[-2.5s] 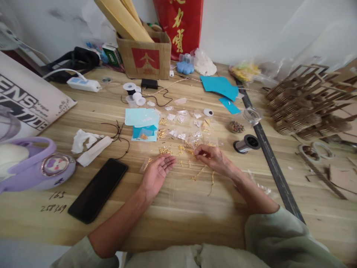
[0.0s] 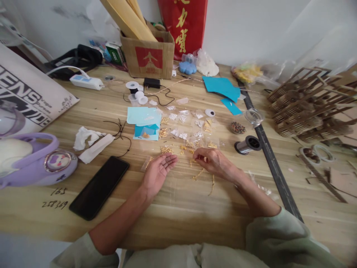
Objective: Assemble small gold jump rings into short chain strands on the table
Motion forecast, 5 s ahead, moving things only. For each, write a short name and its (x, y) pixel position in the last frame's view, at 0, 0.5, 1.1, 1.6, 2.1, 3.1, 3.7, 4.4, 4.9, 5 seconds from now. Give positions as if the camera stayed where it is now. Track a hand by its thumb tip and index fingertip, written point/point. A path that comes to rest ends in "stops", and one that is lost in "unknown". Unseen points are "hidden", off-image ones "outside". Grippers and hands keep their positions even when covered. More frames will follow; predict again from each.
right hand: (198, 159)/(195, 161) (191, 160)/(191, 164) (183, 160)/(180, 161) (179, 160)/(178, 161) (180, 161)/(173, 162) (188, 152)/(186, 154) (189, 152)/(188, 154) (191, 151)/(192, 152) (194, 151)/(196, 151) (195, 151)/(196, 152)

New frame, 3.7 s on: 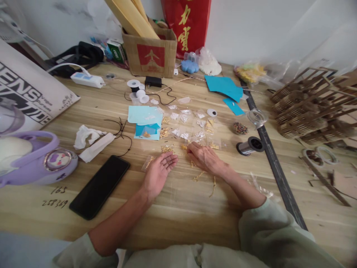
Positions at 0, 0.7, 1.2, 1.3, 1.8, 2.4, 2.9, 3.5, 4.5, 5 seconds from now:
right hand: (190, 152)/(190, 154) (193, 152)/(193, 153) (196, 151)/(197, 152) (197, 152)/(198, 152) (204, 154)/(200, 154) (202, 159)/(200, 163) (197, 148)/(195, 150) (190, 147)/(189, 150) (199, 149)/(198, 152) (190, 148)/(188, 149)

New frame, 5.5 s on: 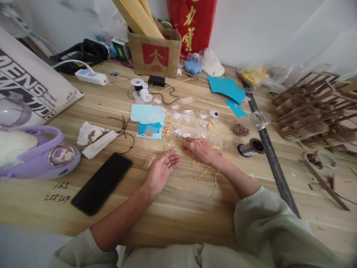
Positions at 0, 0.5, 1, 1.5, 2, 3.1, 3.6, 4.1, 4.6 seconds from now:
left hand: (169, 154)/(176, 153) (169, 154)/(176, 153) (168, 154)/(174, 152) (168, 154)/(175, 152) (168, 154)/(175, 152) (162, 150)/(168, 147) (164, 152)/(171, 149) (173, 158)/(180, 158) (173, 157)/(182, 158)
right hand: (187, 147)/(188, 150) (196, 151)/(196, 153) (187, 152)/(188, 155) (187, 153)/(187, 155) (192, 149)/(191, 153) (185, 151)/(184, 154) (185, 150)/(185, 153) (184, 163)/(183, 164) (184, 144)/(183, 147)

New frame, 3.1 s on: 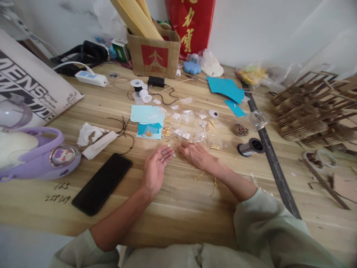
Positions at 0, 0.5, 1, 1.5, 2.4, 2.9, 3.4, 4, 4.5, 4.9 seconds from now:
left hand: (162, 150)/(167, 147) (164, 152)/(171, 149) (173, 158)/(179, 158) (173, 157)/(182, 158) (173, 157)/(182, 158) (175, 158)/(179, 159) (176, 159)/(181, 160) (175, 158)/(183, 158) (170, 156)/(178, 154) (168, 154)/(177, 152)
right hand: (185, 151)/(183, 154) (184, 150)/(185, 153) (184, 163)/(182, 164) (183, 144)/(183, 147) (181, 149)/(182, 151) (182, 166)/(180, 165) (184, 167)/(182, 169) (193, 153)/(190, 156) (192, 159)/(191, 162) (192, 160)/(190, 163)

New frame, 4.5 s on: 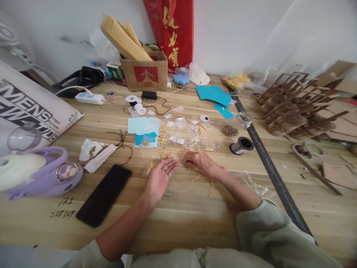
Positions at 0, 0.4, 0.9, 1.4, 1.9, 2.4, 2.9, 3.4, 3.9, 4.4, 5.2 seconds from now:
left hand: (166, 161)/(173, 159) (165, 160)/(172, 157) (163, 159)/(171, 157) (165, 160)/(173, 159) (164, 159)/(172, 157) (164, 159)/(173, 157) (166, 163)/(172, 154) (175, 169)/(177, 159) (171, 164)/(173, 158) (167, 156)/(175, 155) (198, 167)/(203, 163)
right hand: (187, 162)/(186, 166) (187, 163)/(185, 166) (183, 178)/(181, 175) (186, 171)/(183, 172) (183, 168)/(181, 169) (182, 170)/(180, 172) (170, 198)/(178, 198) (171, 198)/(176, 199) (177, 187)/(178, 192) (193, 158)/(188, 158) (191, 156)/(186, 157)

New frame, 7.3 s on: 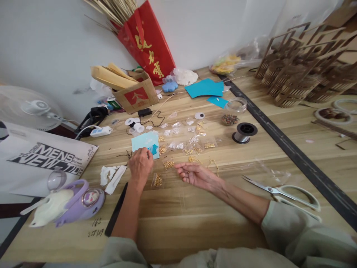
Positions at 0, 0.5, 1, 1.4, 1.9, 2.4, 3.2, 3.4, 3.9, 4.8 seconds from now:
small clear bag of gold jump rings: hidden (176, 176) (182, 179) (188, 182) (192, 183) (194, 183) (195, 180) (196, 178) (198, 176) (197, 175)
left hand: (148, 152)/(149, 154) (177, 166)/(178, 169) (186, 172)/(189, 172) (193, 192)/(196, 169) (193, 191)/(199, 170) (197, 190)/(201, 169) (198, 187)/(200, 172) (199, 188)/(200, 169) (194, 175)/(197, 175) (194, 173)/(198, 174)
right hand: (182, 169)/(176, 166) (183, 163)/(183, 170) (188, 170)/(192, 175) (195, 179)/(193, 184) (196, 182)/(198, 186) (197, 182)/(201, 184) (197, 183)/(201, 183) (198, 180)/(203, 181) (198, 177)/(204, 178) (206, 153)/(204, 158)

